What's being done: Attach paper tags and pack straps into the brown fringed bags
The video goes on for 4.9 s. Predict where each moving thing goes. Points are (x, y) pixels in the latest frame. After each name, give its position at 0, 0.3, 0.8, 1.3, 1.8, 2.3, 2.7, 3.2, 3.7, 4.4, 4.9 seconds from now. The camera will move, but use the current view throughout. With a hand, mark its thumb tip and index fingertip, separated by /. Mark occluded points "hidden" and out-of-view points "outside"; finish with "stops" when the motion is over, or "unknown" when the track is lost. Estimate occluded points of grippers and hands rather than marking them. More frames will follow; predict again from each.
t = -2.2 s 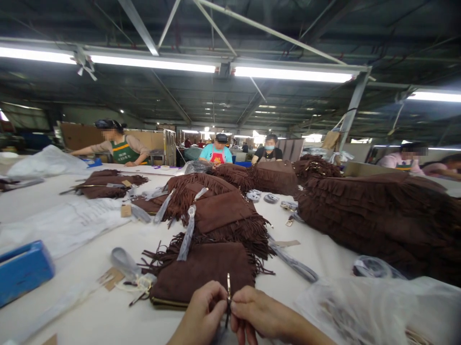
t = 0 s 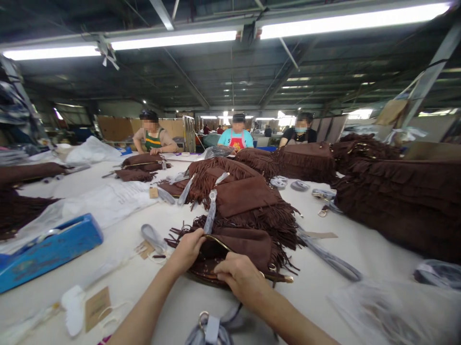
coiled plastic-wrapped strap: (212, 331) (207, 317) (202, 310) (204, 309) (207, 306) (206, 309) (196, 303) (200, 287) (199, 287) (201, 292) (202, 293)
left hand: (204, 238)/(203, 246) (201, 235)/(201, 242) (199, 234)/(199, 239) (199, 234)/(199, 240) (197, 240)/(205, 234) (200, 252)/(205, 258) (200, 242)/(201, 248) (213, 252)/(210, 256) (214, 250)/(210, 254) (211, 248)/(210, 255) (209, 252)/(209, 260)
right hand: (221, 278)/(214, 283) (212, 265)/(210, 268) (205, 260)/(206, 262) (202, 258)/(203, 252) (203, 258)/(204, 262) (206, 259)/(206, 259) (211, 243)/(215, 252) (229, 225)/(220, 230) (216, 238)/(215, 243) (216, 244)/(213, 250) (217, 249)/(215, 259)

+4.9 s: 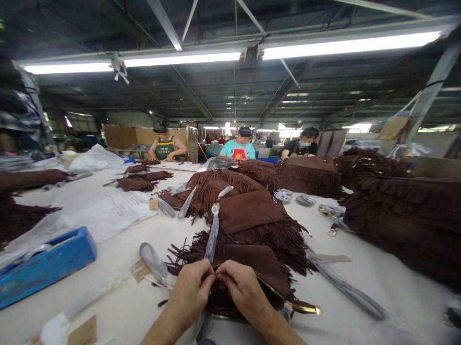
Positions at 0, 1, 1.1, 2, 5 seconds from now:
brown fringed bag: (242, 274) (244, 278) (242, 277) (236, 268) (142, 168)
coiled plastic-wrapped strap: (204, 334) outside outside hidden hidden
left hand: (211, 277)/(212, 287) (203, 274)/(208, 266) (202, 278)/(207, 267) (199, 300)/(206, 305) (183, 200)/(185, 206)

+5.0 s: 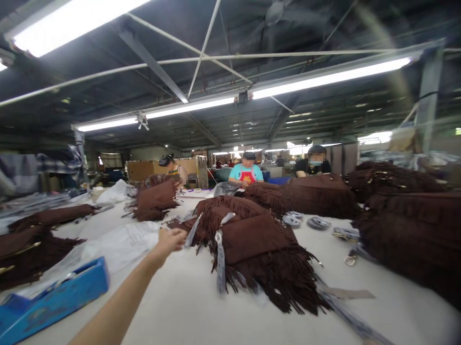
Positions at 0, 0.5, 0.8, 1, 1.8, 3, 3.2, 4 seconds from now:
brown fringed bag: (156, 199) (151, 209) stops
brown fringed bag: (258, 245) (257, 245) (258, 252) (265, 289) (275, 262) hidden hidden (282, 329)
left hand: (185, 229)/(188, 235) (227, 235)/(225, 237) (221, 256)/(225, 247) (218, 328)/(237, 316) (187, 260)/(204, 247) (131, 339)/(143, 342) outside (151, 291)/(147, 295)

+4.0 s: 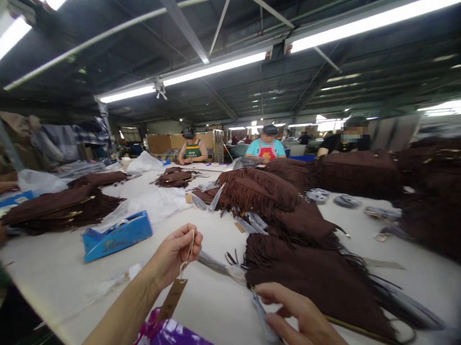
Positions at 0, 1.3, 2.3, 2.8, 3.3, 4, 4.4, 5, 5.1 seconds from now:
brown fringed bag: (311, 281) (311, 281) (311, 281) (311, 281) (311, 281) (298, 272) (301, 273) (300, 268) (300, 268)
brown paper tag with string: (171, 300) (284, 298) (327, 322) (301, 319) (298, 321) (284, 313) (285, 307) (270, 296) (270, 297)
left hand: (200, 234)/(194, 237) (256, 275)/(252, 290) (249, 268)/(247, 277) (248, 271)/(253, 271) (232, 271)/(238, 273) (227, 271)/(235, 270) (225, 267)/(236, 270) (224, 264)/(233, 264) (224, 265)/(232, 265)
right hand: (269, 318)/(256, 295) (270, 276)/(268, 277) (315, 303)/(306, 303) (264, 271)/(267, 282) (260, 274)/(260, 284) (257, 270)/(256, 281) (251, 258)/(249, 267) (244, 256)/(243, 263) (244, 257)/(243, 263)

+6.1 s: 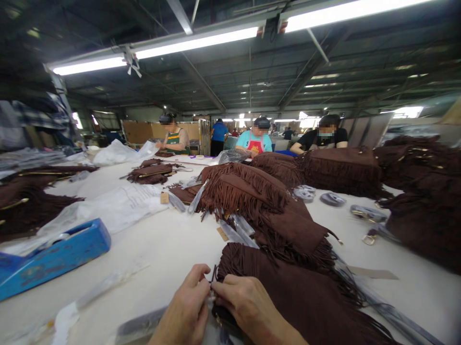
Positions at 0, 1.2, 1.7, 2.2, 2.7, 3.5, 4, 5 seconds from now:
brown fringed bag: (290, 295) (282, 297) (285, 298) (293, 301) (296, 298) (296, 298) (296, 298) (289, 308)
brown paper tag with string: hidden hidden (236, 341) (243, 332) (245, 330) (222, 273) (219, 293) (168, 288)
left hand: (198, 307)/(215, 302) (204, 299)/(207, 304) (202, 282)/(204, 286) (212, 294)/(212, 300) (210, 284)/(208, 292) (199, 275)/(196, 284) (214, 292)/(221, 284) (233, 326)/(232, 304)
right hand: (217, 298)/(216, 299) (220, 311)/(219, 324) (211, 299)/(206, 303) (215, 280)/(212, 287) (214, 286)/(214, 276) (224, 264)/(228, 268) (221, 278)/(222, 286) (278, 333)/(264, 330)

